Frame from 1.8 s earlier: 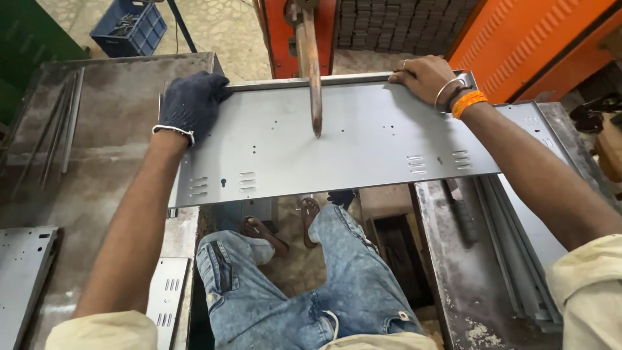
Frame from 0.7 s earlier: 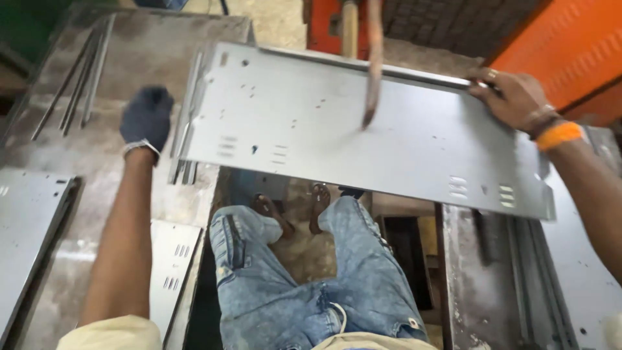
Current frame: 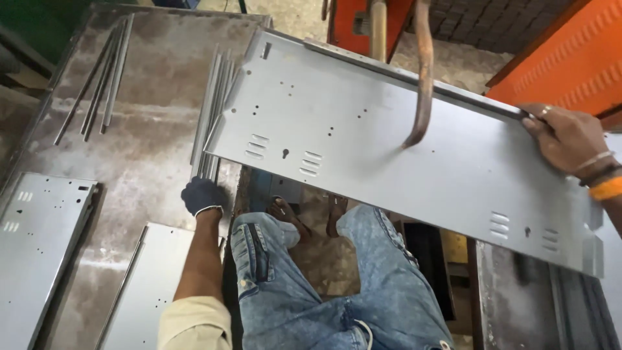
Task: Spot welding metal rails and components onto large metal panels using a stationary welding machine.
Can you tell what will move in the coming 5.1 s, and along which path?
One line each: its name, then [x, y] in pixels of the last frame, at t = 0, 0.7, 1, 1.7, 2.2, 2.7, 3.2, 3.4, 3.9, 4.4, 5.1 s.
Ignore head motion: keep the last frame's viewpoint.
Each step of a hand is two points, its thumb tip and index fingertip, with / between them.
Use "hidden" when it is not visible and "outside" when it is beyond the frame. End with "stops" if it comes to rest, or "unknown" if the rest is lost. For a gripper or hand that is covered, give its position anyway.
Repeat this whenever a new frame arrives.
grey vented metal panel: [394, 151] [394, 141] [400, 145] [398, 149] [405, 153] [412, 152] [407, 155] [406, 156] [410, 156] [409, 158] [420, 157]
thin metal rail: [214, 122] [202, 149] [166, 138] [375, 128] [407, 90] [424, 88] [423, 88] [422, 88] [429, 91] [428, 93] [422, 93]
left hand: [210, 185]/[206, 187] [190, 221]/[199, 221] [90, 238]/[98, 236] [246, 140]/[237, 139] [326, 97]/[320, 96] [334, 93]/[330, 69] [328, 93]/[318, 88] [315, 93]/[283, 93] [273, 94]/[274, 89] [293, 100]/[280, 103] [263, 88]/[270, 64]
right hand: [531, 121]/[527, 110] [520, 102]/[519, 92] [522, 91]/[513, 77] [510, 78]/[497, 66] [507, 79]/[504, 67] [504, 84]/[509, 72] [482, 85]/[490, 80] [484, 89]/[493, 80] [482, 85]/[494, 79] [475, 88]/[482, 80] [462, 90]/[465, 82]

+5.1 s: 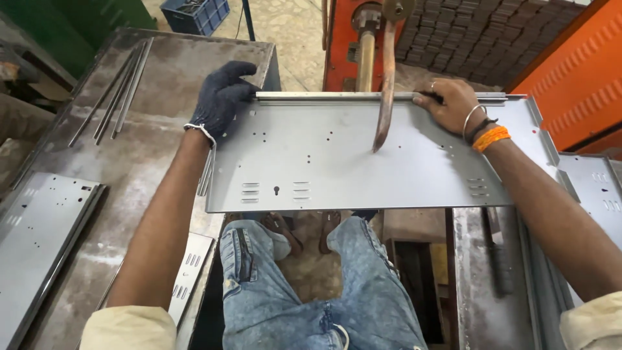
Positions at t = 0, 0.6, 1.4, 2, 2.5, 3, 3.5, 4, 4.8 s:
grey vented metal panel: [379, 154] [376, 155] [369, 158] [368, 158] [370, 158] [367, 186] [363, 186] [364, 189] [363, 193]
thin metal rail: [379, 98] [379, 101] [380, 99] [382, 98] [380, 100] [380, 126] [376, 127] stops
left hand: [245, 87]/[253, 69] [253, 92]/[259, 85] [259, 100]/[263, 93] [260, 98]/[261, 95] [256, 95]/[259, 90] [249, 119]/[254, 114] [245, 123]/[252, 112] [250, 120]/[253, 112] [246, 122]/[249, 115]
right hand: [416, 99]/[419, 93] [412, 102]/[417, 94] [429, 102]/[431, 94] [492, 99]/[506, 97] [493, 109]/[494, 108] [497, 142]/[496, 139] [496, 144]/[495, 144] [491, 146]/[495, 147] [491, 148]/[494, 142]

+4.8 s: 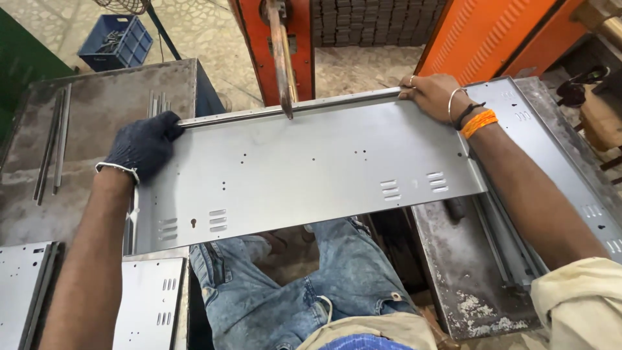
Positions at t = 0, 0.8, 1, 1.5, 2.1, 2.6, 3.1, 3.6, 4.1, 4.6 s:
grey vented metal panel: [306, 168] [305, 175] [314, 184] [308, 176] [351, 173] [367, 175] [417, 159] [413, 153] [282, 177] [251, 196]
thin metal rail: [296, 108] [293, 113] [299, 122] [301, 113] [336, 111] [358, 115] [402, 99] [403, 91] [282, 116] [238, 137]
left hand: [174, 136]/[176, 130] [174, 142]/[173, 138] [180, 152]/[180, 149] [177, 149]/[179, 142] [217, 142]/[221, 133] [240, 144]/[242, 141] [272, 94]/[277, 77] [274, 102]/[276, 88] [182, 141]/[168, 129] [284, 129]/[267, 134]
right hand: [401, 92]/[403, 87] [401, 91]/[405, 90] [406, 102]/[418, 103] [339, 112]/[350, 104] [364, 107]/[377, 106] [386, 116]/[398, 112] [422, 100]/[451, 100] [420, 98]/[442, 94] [344, 103]/[359, 106] [319, 116]/[330, 118]

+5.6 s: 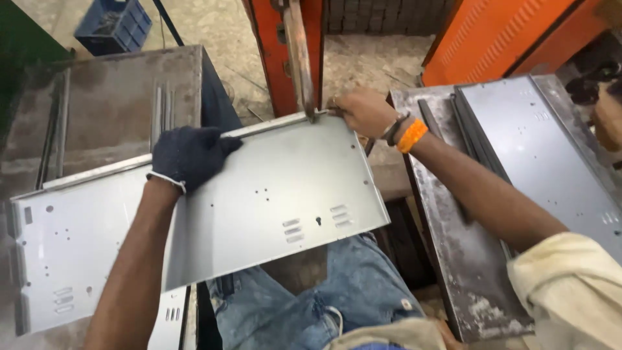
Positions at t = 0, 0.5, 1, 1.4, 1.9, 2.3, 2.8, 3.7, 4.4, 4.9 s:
grey vented metal panel: [204, 212] [223, 223] [243, 261] [254, 258] [255, 268] [210, 294] outside hidden hidden hidden
grey vented metal panel: [539, 156] [539, 156] [539, 156] [539, 156] [539, 156] [539, 156] [539, 156] [539, 156] [609, 162] [578, 183]
thin metal rail: [190, 151] [201, 162] [238, 218] [248, 214] [244, 217] [177, 255] [67, 330] hidden hidden hidden
thin metal rail: hidden hidden hidden [303, 194] [326, 187] [406, 183] [300, 217] [519, 190] [503, 166] [530, 146]
left hand: [240, 143]/[222, 149] [248, 158]/[228, 164] [293, 207]/[271, 206] [294, 218]/[275, 207] [284, 220]/[267, 208] [208, 220]/[204, 224] [63, 344]/[52, 340] [422, 215]/[427, 214] [471, 219]/[464, 205] [447, 197]/[450, 178]
right hand: [343, 110]/[342, 111] [345, 117]/[346, 114] [328, 205]/[322, 177] [332, 185]/[323, 178] [333, 190]/[342, 185] [436, 201]/[446, 196] [336, 227]/[344, 226] [521, 196]/[526, 190] [507, 187]/[519, 180] [528, 165]/[515, 172]

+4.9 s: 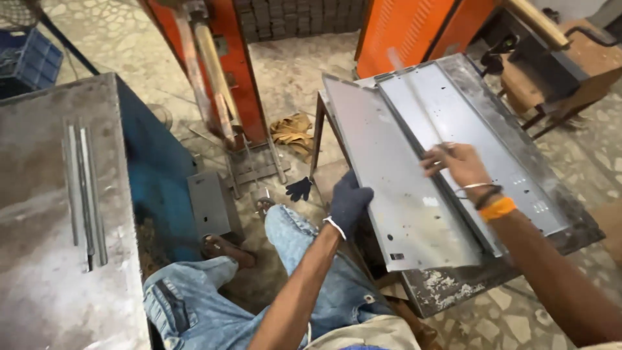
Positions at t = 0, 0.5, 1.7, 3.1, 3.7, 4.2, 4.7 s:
grey vented metal panel: [398, 180] [276, 163] [171, 176] [154, 167] [159, 166] [190, 167] [210, 172]
thin metal rail: [432, 131] [396, 66] [221, 115] [231, 99] [236, 93] [252, 93] [209, 103]
thin metal rail: hidden hidden hidden [78, 215] [86, 222] [122, 276] [71, 254]
left hand: [369, 192]/[371, 172] [263, 219]/[260, 171] [124, 203]/[93, 154] [113, 274]/[110, 280] [105, 262]/[102, 269] [138, 327]/[148, 321] outside
right hand: [434, 149]/[426, 156] [377, 148]/[370, 142] [230, 118]/[237, 107] [239, 101]/[244, 93] [243, 99]/[245, 89] [240, 96]/[253, 96] [222, 92]/[227, 87]

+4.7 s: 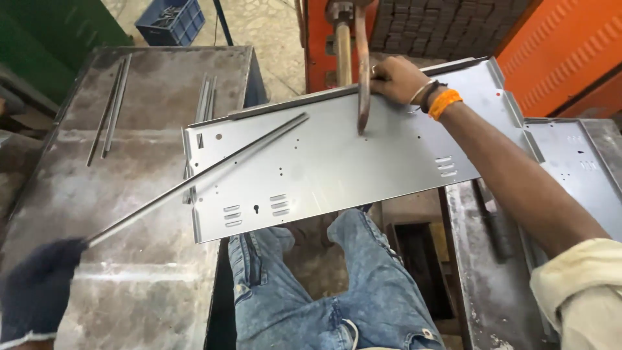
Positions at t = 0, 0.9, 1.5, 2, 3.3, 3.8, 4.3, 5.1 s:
grey vented metal panel: [355, 151] [345, 155] [351, 149] [352, 150] [355, 164] [359, 186] [364, 181] [406, 191]
thin metal rail: [355, 89] [352, 91] [346, 90] [349, 90] [356, 102] [362, 120] [364, 115] [410, 127]
thin metal rail: [199, 177] [348, 99] [346, 96] [349, 96] [353, 106] [359, 124] [361, 119] [408, 132]
left hand: [69, 260]/[76, 253] [218, 106]/[218, 102] [219, 102]/[222, 90] [233, 105]/[232, 93] [234, 108]/[237, 103] [240, 123]/[239, 118] [243, 122]/[241, 117] [286, 128]/[286, 125]
right hand: [372, 83]/[376, 80] [371, 95]/[366, 88] [358, 98]/[366, 89] [357, 98]/[368, 92] [469, 106]/[474, 107] [483, 124]/[484, 127] [471, 122]/[489, 123] [417, 132]/[432, 134]

